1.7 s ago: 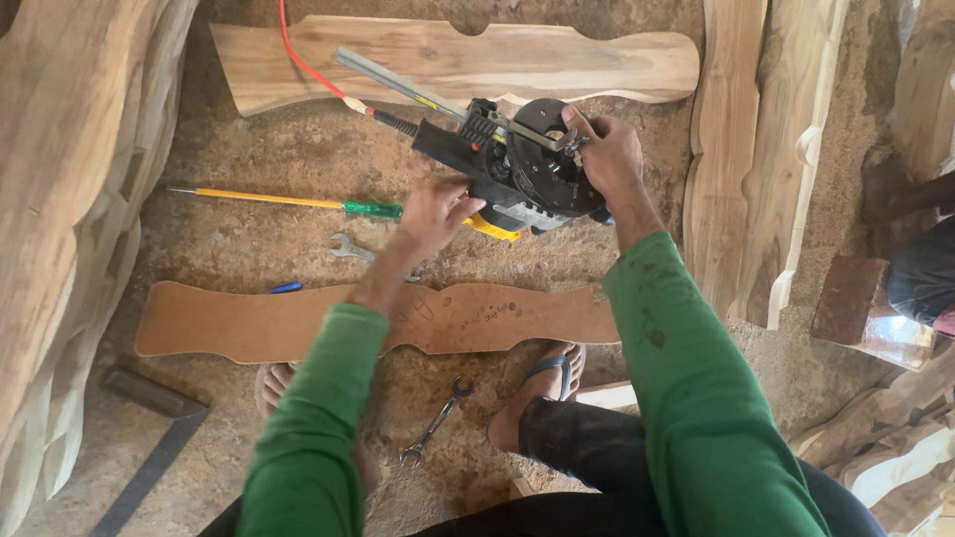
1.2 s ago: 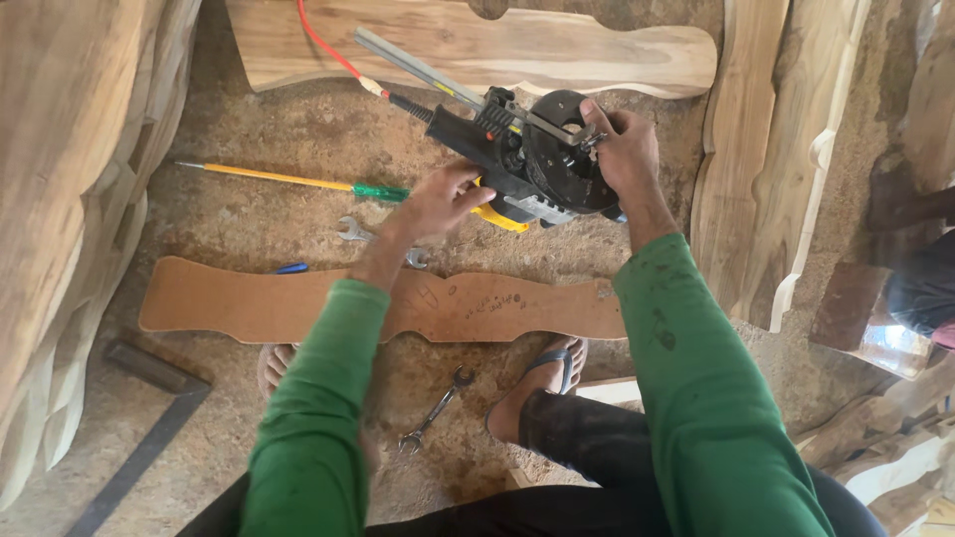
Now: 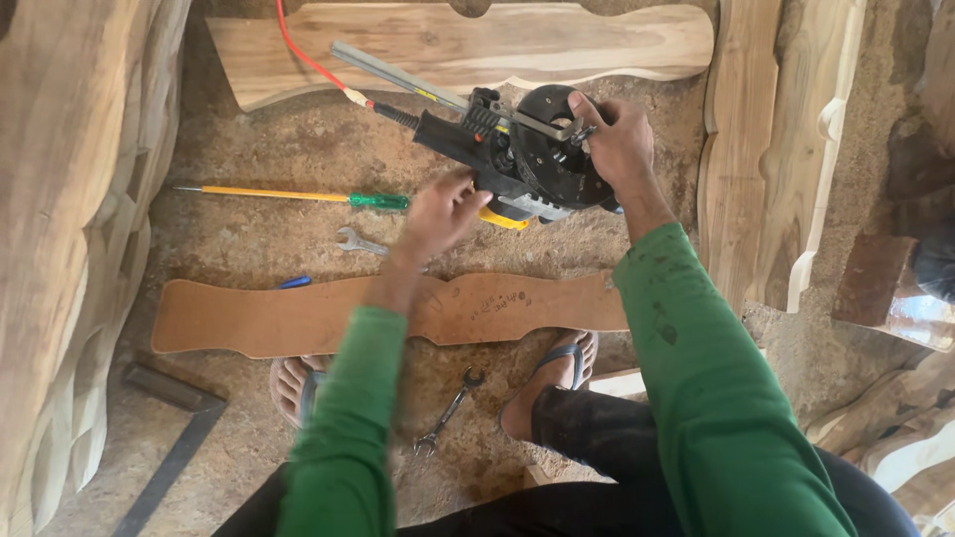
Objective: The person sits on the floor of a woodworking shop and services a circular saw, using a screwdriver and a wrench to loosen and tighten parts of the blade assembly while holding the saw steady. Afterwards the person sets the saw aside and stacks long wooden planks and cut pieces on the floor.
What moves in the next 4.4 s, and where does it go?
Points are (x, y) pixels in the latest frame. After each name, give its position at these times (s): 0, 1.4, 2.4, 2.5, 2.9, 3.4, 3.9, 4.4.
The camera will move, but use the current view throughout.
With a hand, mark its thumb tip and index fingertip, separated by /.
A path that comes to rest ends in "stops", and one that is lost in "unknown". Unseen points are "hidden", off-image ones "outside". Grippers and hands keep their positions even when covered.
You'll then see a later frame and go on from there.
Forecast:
black and yellow power router with guide rod: (537, 157) (538, 158) (516, 187) (515, 189) (516, 188) (521, 185) stops
left hand: (489, 192)/(489, 180) (491, 192)/(476, 171) (375, 259)/(370, 245) (373, 256)/(369, 238) (437, 230)/(424, 222) (485, 208)/(477, 186) (486, 204)/(478, 183) (376, 259)/(373, 250)
right hand: (573, 95)/(588, 129) (572, 100)/(588, 127) (555, 142)/(573, 155) (555, 144)/(572, 156) (554, 141)/(571, 156) (552, 136)/(574, 133) (551, 126)/(572, 129) (554, 138)/(579, 144)

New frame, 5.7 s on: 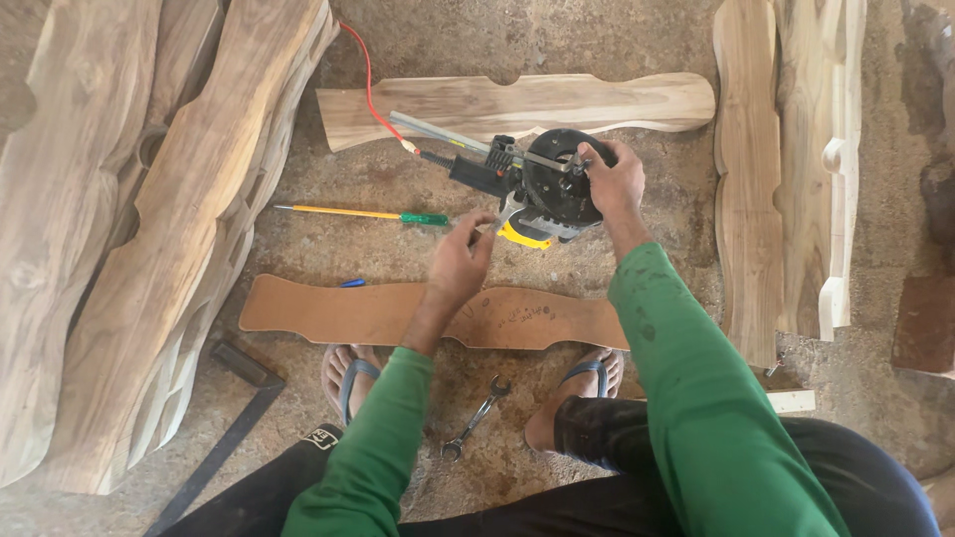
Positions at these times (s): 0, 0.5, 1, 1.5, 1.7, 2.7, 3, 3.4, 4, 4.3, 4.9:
silver open-ended wrench: (489, 225) (530, 228) (498, 218) (527, 227) (534, 225) (496, 193) (477, 202) (465, 201) (479, 235) (485, 208) (508, 214)
left hand: (492, 233)/(490, 218) (536, 251)/(518, 218) (498, 225)/(498, 202) (540, 242)/(518, 208) (545, 242)/(518, 209) (488, 191)/(484, 191) (471, 210)/(474, 212) (464, 203)/(466, 203) (458, 239)/(472, 228) (475, 220)/(480, 201) (506, 221)/(505, 204)

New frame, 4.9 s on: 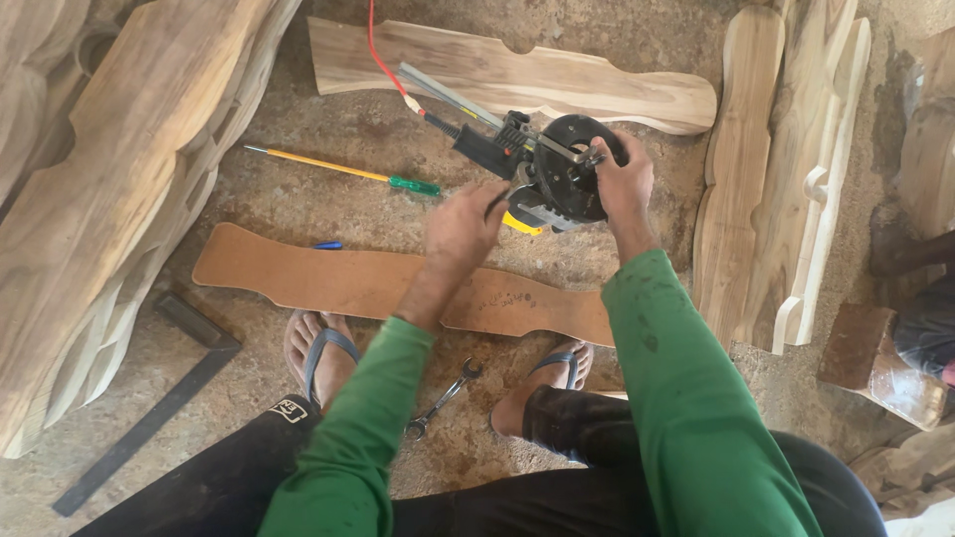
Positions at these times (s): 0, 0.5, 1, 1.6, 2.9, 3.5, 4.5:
silver open-ended wrench: (501, 197) (470, 190) (521, 208) (538, 209) (490, 181) (526, 196) (497, 192)
left hand: (503, 206)/(503, 187) (473, 204)/(473, 183) (529, 221)/(517, 181) (551, 227)/(519, 187) (491, 194)/(503, 169) (536, 226)/(516, 181) (499, 205)/(504, 171)

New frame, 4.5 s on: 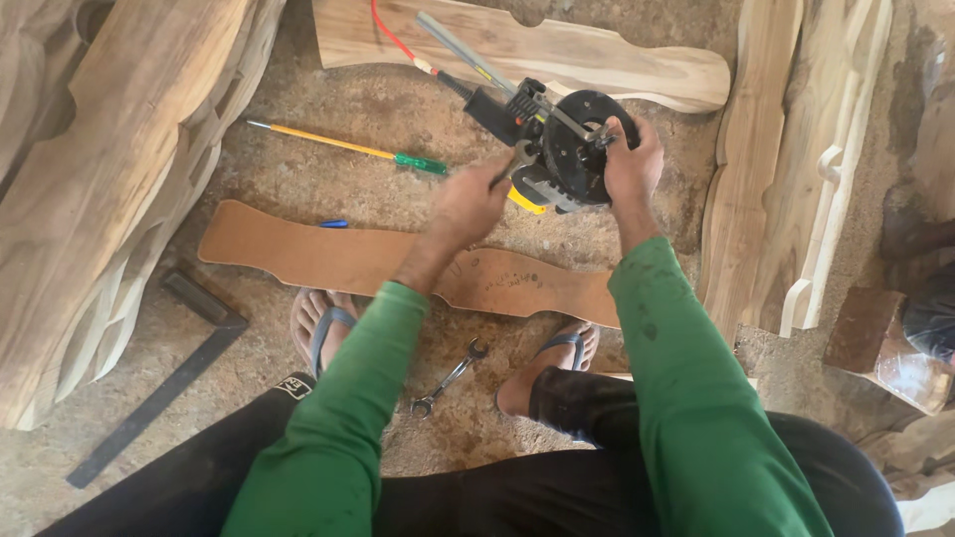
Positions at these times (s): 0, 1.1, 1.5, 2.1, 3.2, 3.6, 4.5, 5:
silver open-ended wrench: (506, 170) (525, 157) (506, 150) (532, 173) (505, 159) (522, 176) (507, 171) (497, 176)
left hand: (508, 183)/(513, 149) (532, 174)/(531, 130) (507, 161)/(524, 135) (539, 194)/(525, 146) (500, 169)/(521, 133) (522, 191)/(518, 144) (508, 182)/(516, 143) (499, 193)/(504, 151)

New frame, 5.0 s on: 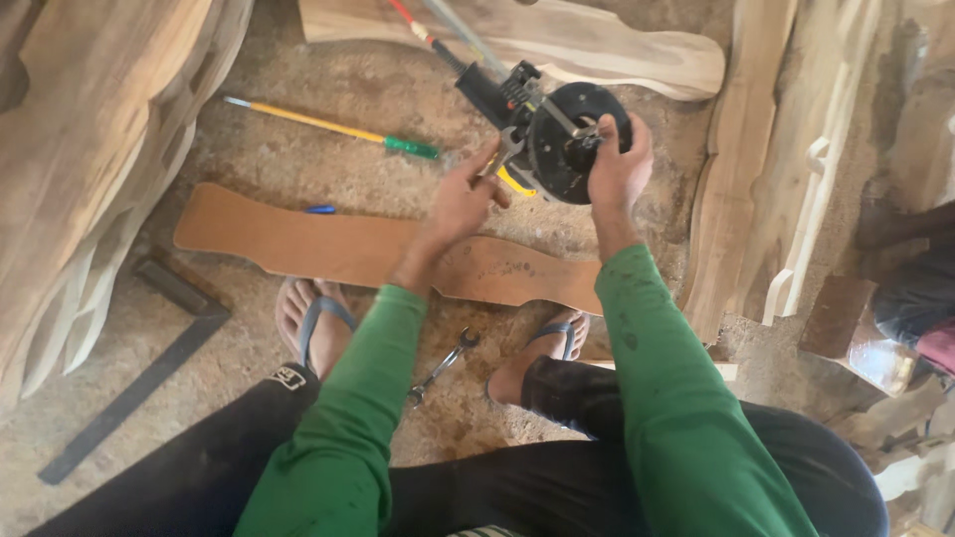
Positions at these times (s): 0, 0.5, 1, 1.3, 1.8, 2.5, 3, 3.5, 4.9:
black and yellow power router with guide rod: (564, 142) (566, 140) (558, 142) (561, 140) (545, 145) (544, 146) (546, 146) (537, 139) (517, 160)
silver open-ended wrench: (491, 164) (507, 171) (516, 183) (522, 180) (508, 182) (511, 191) (489, 168) (477, 166) (365, 170)
left hand: (493, 182)/(499, 138) (509, 188)/(504, 147) (525, 193)/(508, 156) (527, 189)/(516, 162) (510, 183)/(518, 187) (499, 181)/(509, 206) (482, 162)/(471, 191) (466, 166)/(460, 198) (491, 122)/(473, 110)
right hand: (603, 113)/(626, 112) (605, 114)/(625, 115) (600, 115)/(623, 116) (598, 113)/(621, 114) (591, 125)/(612, 121) (584, 128)/(605, 119) (589, 131)/(605, 121) (579, 123)/(596, 113) (556, 191)/(534, 193)

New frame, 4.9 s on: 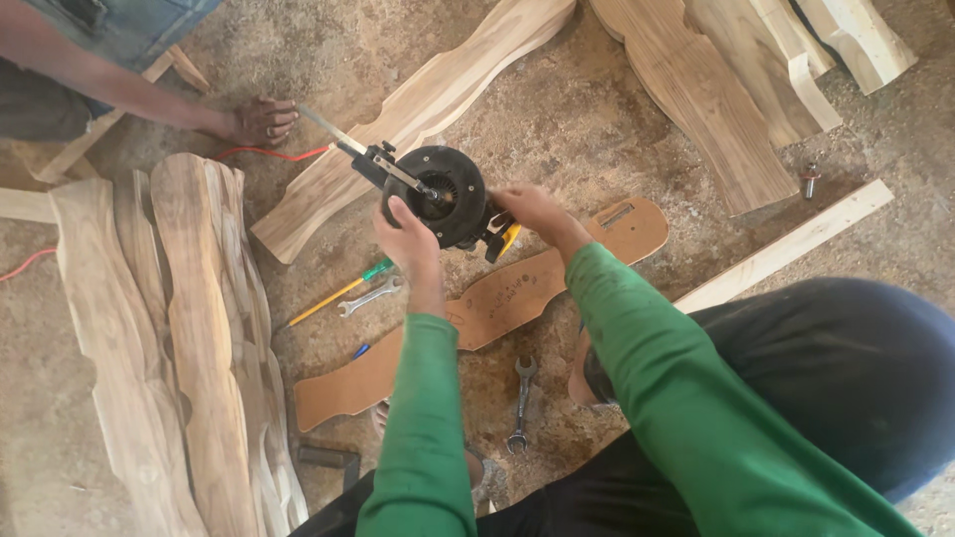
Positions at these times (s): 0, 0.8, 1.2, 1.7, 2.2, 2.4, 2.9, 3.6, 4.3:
black and yellow power router with guide rod: (440, 198) (438, 197) (439, 195) (441, 195) (449, 186) (453, 179) (451, 178) (453, 170) (454, 168)
left hand: (393, 196)/(386, 197) (391, 186)/(384, 179) (391, 184)/(384, 178) (394, 185)/(388, 180) (412, 204)/(396, 200) (421, 199)/(399, 192) (428, 195)/(395, 192) (415, 194)/(389, 185) (417, 195)/(390, 185)
right hand: (487, 191)/(480, 204) (497, 228)/(485, 216) (503, 222)/(506, 210) (497, 219)/(493, 202) (504, 173)/(498, 172) (503, 150)/(494, 156) (503, 145)/(504, 155) (510, 136)/(511, 149) (513, 137)/(512, 147)

